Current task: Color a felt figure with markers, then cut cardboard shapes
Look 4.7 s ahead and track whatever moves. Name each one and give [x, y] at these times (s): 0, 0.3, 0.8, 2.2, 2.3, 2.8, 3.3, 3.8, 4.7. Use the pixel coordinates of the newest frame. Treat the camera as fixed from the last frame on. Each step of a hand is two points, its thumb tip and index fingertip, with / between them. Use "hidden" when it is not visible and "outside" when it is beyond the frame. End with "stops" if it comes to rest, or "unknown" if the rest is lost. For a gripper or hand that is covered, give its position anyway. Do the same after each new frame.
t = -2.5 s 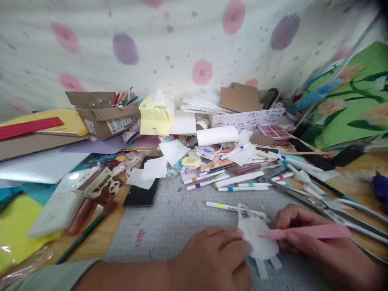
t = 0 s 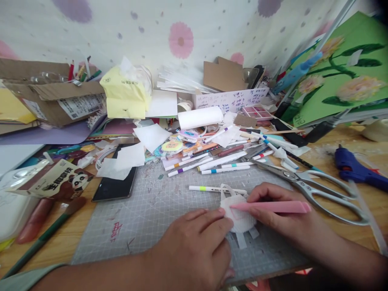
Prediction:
pink marker: [272, 207] [280, 199] [283, 199] [273, 204] [274, 206] [274, 211] [284, 208] [285, 202] [284, 197]
left hand: [233, 272]/[228, 247] [233, 268]/[229, 249] [232, 264]/[231, 249] [234, 265]/[231, 248] [234, 265]/[230, 249] [236, 268]/[230, 251] [234, 263]/[229, 248] stops
right hand: [246, 205]/[250, 207] [253, 195]/[259, 202] [259, 200]/[266, 203] [250, 205]/[254, 207] [247, 204]/[252, 207] [249, 213]/[254, 215] [261, 211]/[268, 217] [265, 202]/[271, 207] [262, 197]/[270, 202]

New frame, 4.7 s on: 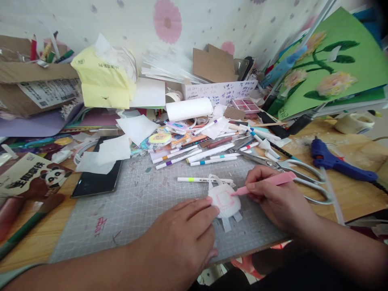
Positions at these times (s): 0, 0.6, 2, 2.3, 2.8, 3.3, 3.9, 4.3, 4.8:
pink marker: [264, 184] [252, 189] [255, 195] [257, 198] [261, 195] [261, 196] [260, 199] [264, 197] [270, 192]
right hand: [246, 185]/[252, 190] [231, 187]/[236, 191] [233, 197]/[238, 201] [235, 198]/[241, 203] [241, 198]/[247, 203] [242, 199]/[247, 204] [241, 200]/[246, 205] [247, 198]/[251, 202] [248, 192]/[253, 197]

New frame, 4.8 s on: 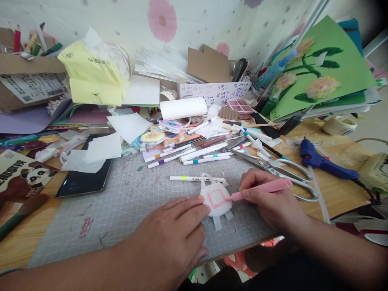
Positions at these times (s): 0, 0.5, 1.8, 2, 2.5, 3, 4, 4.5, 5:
pink marker: [259, 191] [256, 188] [252, 188] [254, 188] [255, 187] [247, 189] [248, 188] [246, 193] [247, 194]
left hand: [207, 242]/[206, 234] [207, 247]/[204, 236] [208, 253]/[198, 234] [211, 248]/[196, 233] [205, 249]/[202, 236] [203, 247]/[203, 237] [206, 250]/[203, 239] [206, 245]/[206, 232] [207, 246]/[204, 233]
right hand: [239, 191]/[244, 196] [237, 189]/[241, 193] [233, 188]/[239, 195] [233, 185]/[237, 194] [234, 185]/[238, 190] [227, 186]/[231, 191] [228, 187]/[232, 192] [225, 192]/[229, 197] [226, 194]/[231, 198]

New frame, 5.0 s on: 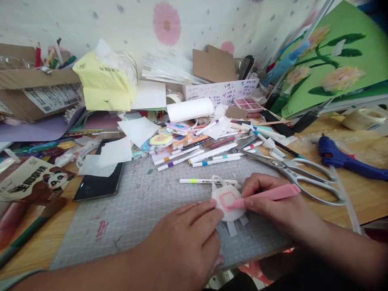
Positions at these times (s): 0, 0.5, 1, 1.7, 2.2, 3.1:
left hand: [222, 252]/[218, 238] [221, 254]/[218, 238] [229, 259]/[217, 239] [223, 256]/[217, 239] [221, 253]/[218, 240] [222, 252]/[219, 240]

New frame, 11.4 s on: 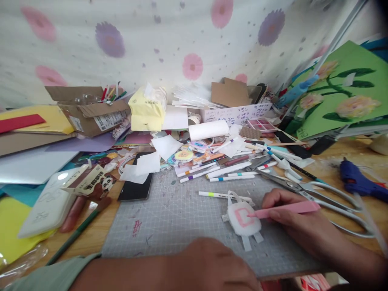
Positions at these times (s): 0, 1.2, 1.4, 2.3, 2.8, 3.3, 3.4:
pink marker: [284, 210] [280, 220] [279, 221] [278, 213] [281, 211] [280, 215] [277, 212]
left hand: outside [244, 275]/[240, 263] [243, 274]/[239, 263] stops
right hand: [264, 210]/[267, 215] [258, 220]/[264, 223] [258, 222]/[265, 224] [254, 211]/[261, 215] [256, 209]/[264, 214] [257, 213]/[265, 216] [257, 214]/[265, 217]

